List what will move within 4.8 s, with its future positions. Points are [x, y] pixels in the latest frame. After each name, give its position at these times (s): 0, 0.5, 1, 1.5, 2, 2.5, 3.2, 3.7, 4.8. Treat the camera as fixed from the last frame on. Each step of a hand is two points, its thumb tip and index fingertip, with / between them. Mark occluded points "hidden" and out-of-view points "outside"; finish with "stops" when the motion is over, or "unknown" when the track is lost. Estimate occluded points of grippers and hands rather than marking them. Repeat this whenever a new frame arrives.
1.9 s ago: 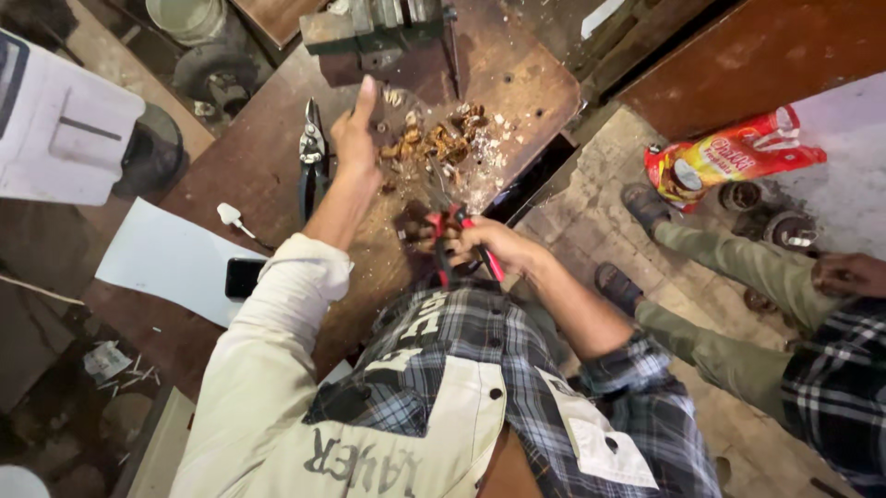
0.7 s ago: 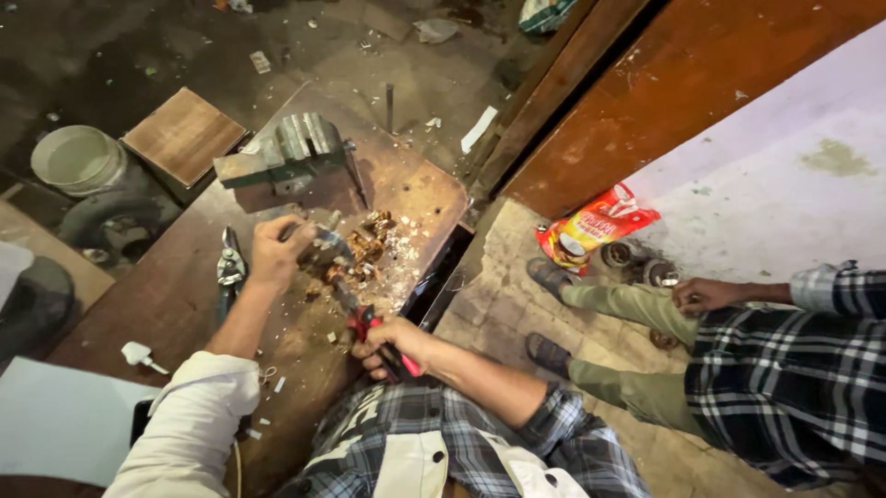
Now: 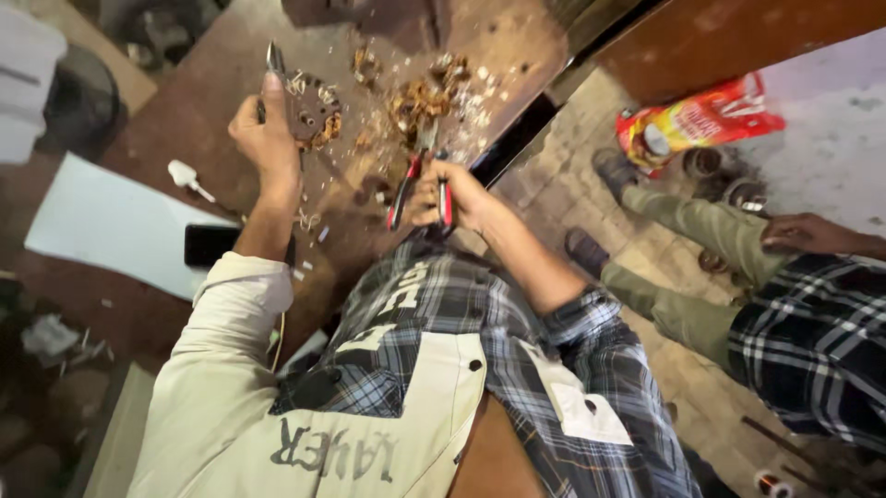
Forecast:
red and black pliers: [422, 169] [391, 213] [423, 131] [462, 180] [461, 196] [449, 180] [456, 249] [436, 238] [464, 228]
round metal motor stator with shaft: [310, 113] [292, 146] [355, 179] [374, 161] [390, 172] [394, 162] [422, 184] [418, 164] [423, 172]
left hand: [270, 85]/[277, 118] [248, 121]/[266, 152] [336, 169]/[336, 174] [393, 157]/[375, 139] [400, 160]/[395, 152] [401, 151]/[397, 149] [443, 188]/[431, 182] [439, 183]/[435, 174] [439, 176]/[441, 172]
right hand: [423, 179]/[427, 180] [407, 226]/[417, 220] [438, 145]/[444, 125] [479, 223]/[468, 200] [484, 222]/[471, 192] [477, 202]/[463, 172] [455, 274]/[445, 254] [428, 263]/[432, 245] [459, 258]/[455, 232]

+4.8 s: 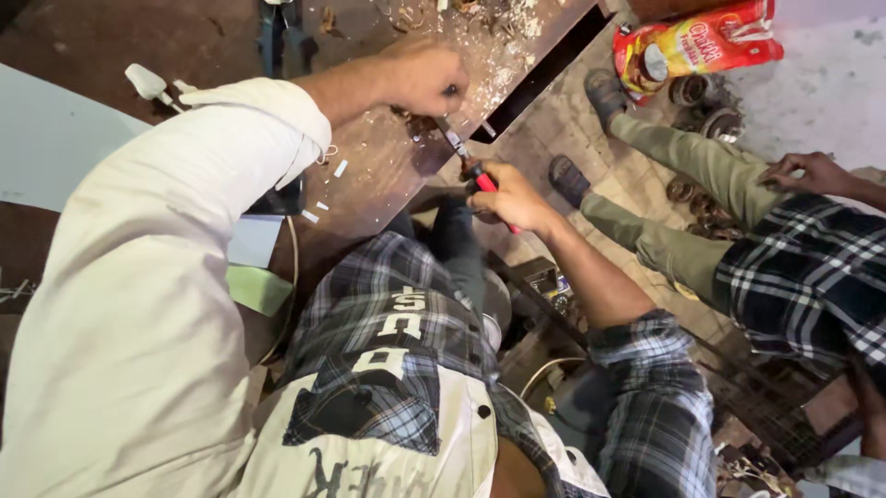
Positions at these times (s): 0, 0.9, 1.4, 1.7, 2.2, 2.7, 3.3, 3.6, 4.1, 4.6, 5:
red and black pliers: [476, 172] [489, 146] [472, 167] [478, 140] [479, 149] [482, 115] [462, 193] [459, 184] [457, 194] [494, 126] [437, 135]
round metal motor stator with shaft: [432, 100] [435, 83] [432, 84] [430, 75] [429, 78] [419, 60] [419, 55] [422, 68] [415, 72] [410, 59] [405, 49]
left hand: [451, 106]/[454, 100] [457, 92]/[452, 77] [457, 89]/[452, 78] [460, 88]/[449, 72] [457, 82]/[452, 70] [452, 72]/[450, 55] [451, 40]/[416, 32] [452, 21]/[441, 31] [455, 86]/[444, 40] unknown
right hand: [469, 208]/[464, 174] [494, 180]/[486, 155] [467, 195]/[466, 174] [482, 172]/[488, 134] [484, 179]/[476, 156] [505, 144]/[504, 100] [467, 214]/[445, 187] [471, 228]/[434, 188] [456, 227]/[429, 192] [489, 157]/[519, 107] [429, 145]/[423, 152]

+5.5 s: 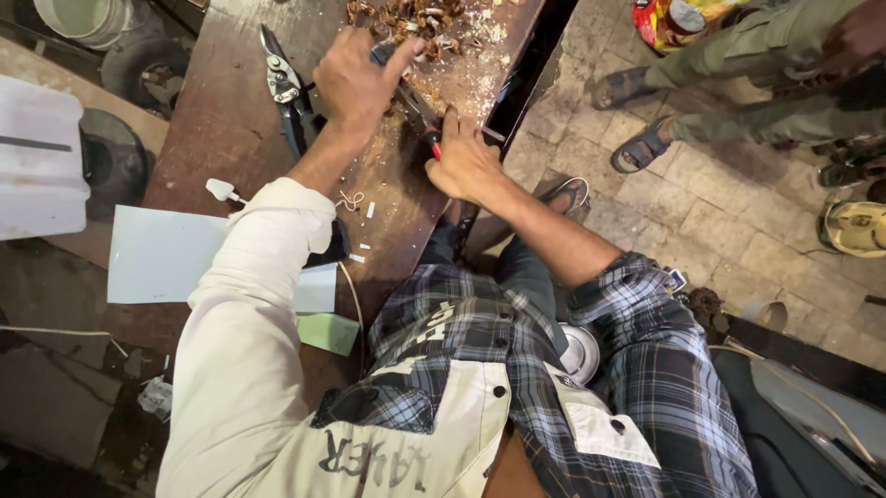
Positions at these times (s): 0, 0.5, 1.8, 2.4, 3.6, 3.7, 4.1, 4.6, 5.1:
red and black pliers: [431, 133] [436, 146] [430, 120] [420, 155] [393, 181] [389, 181] [427, 151] [428, 142] [432, 156]
round metal motor stator with shaft: [385, 66] [365, 111] [360, 69] [366, 72] [370, 89] [383, 93] [361, 103] [301, 67] [290, 106]
left hand: [420, 46]/[370, 63] [383, 66]/[354, 87] [352, 15]/[327, 68] [391, 53]/[349, 73] [348, 35]/[364, 53] [343, 39]/[355, 64] [328, 48]/[338, 84] [279, 18]/[277, 63] [252, 52]/[241, 108]
right hand: [435, 163]/[456, 113] [456, 164]/[451, 124] [413, 146]/[418, 139] [417, 173]/[417, 153] [428, 204]/[367, 189] [407, 197]/[374, 173] [410, 157]/[415, 136] [423, 155]/[420, 157] [437, 180]/[439, 168]

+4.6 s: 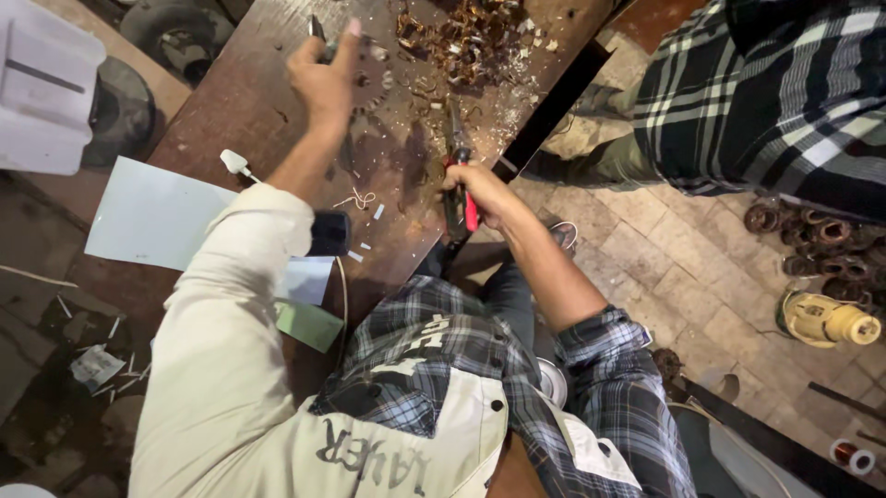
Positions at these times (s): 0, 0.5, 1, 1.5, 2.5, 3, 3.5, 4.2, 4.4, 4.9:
red and black pliers: [460, 166] [461, 180] [443, 133] [472, 94] stops
round metal motor stator with shaft: [360, 72] [341, 104] [371, 147] [411, 147] [421, 153] [416, 151] [424, 151] [412, 153] stops
left hand: [354, 25]/[339, 63] [321, 48]/[296, 94] [350, 108]/[341, 144] [388, 145]/[385, 139] [406, 131]/[399, 141] [382, 67]/[386, 75] [415, 140]/[423, 130] [395, 119]/[412, 124] [404, 130]/[412, 132] [408, 122]/[416, 122]
right hand: [447, 178]/[443, 179] [456, 203]/[459, 193] [470, 148]/[458, 108] [434, 153]/[441, 135] [431, 157]/[436, 144] [426, 160]/[431, 148] [431, 148]/[434, 139] stops

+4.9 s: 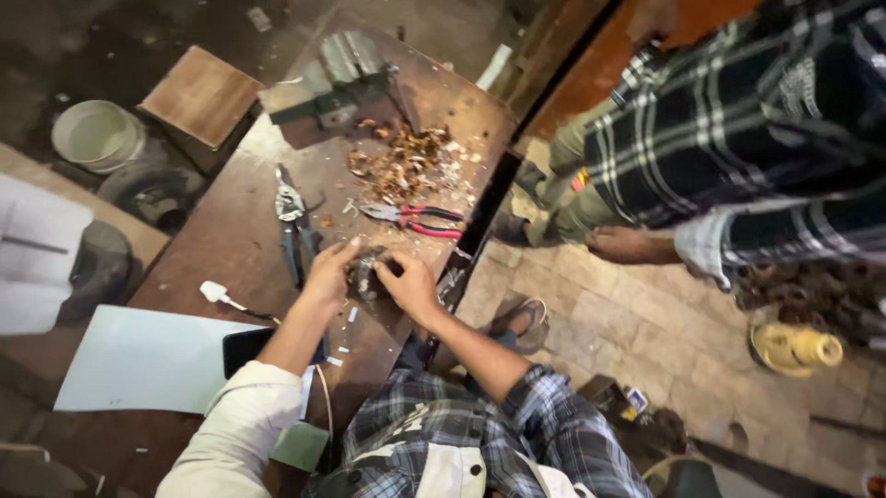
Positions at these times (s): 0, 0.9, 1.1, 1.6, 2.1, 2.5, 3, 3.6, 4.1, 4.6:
left hand: [358, 246]/[365, 245] [352, 254]/[363, 248] [356, 255]/[365, 251] [343, 245]/[345, 235] [356, 263]/[363, 249] [356, 261]/[363, 248] [359, 258]/[366, 252] [367, 252]/[368, 248] [369, 250]/[371, 247] [353, 255]/[360, 250]

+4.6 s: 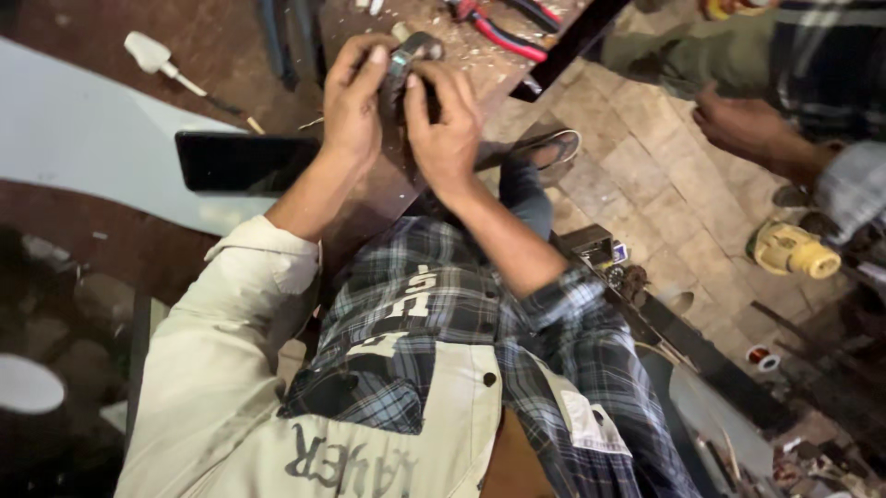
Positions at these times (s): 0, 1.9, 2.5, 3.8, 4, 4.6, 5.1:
round metal motor stator with shaft: [404, 69] [425, 86] [425, 69] [382, 75] [392, 60] [404, 56] [420, 45]
left hand: [378, 53]/[390, 44] [373, 34]/[368, 32] [407, 63]/[414, 49] [363, 43]/[373, 28] [377, 31]/[383, 19] [378, 26]/[380, 17] [368, 3]/outside
right hand: [415, 80]/[420, 65] [432, 85]/[444, 73] [430, 78]/[439, 66] [405, 52]/[415, 36] [406, 50]/[410, 32] [417, 39]/[425, 29] [439, 36]/[447, 20]

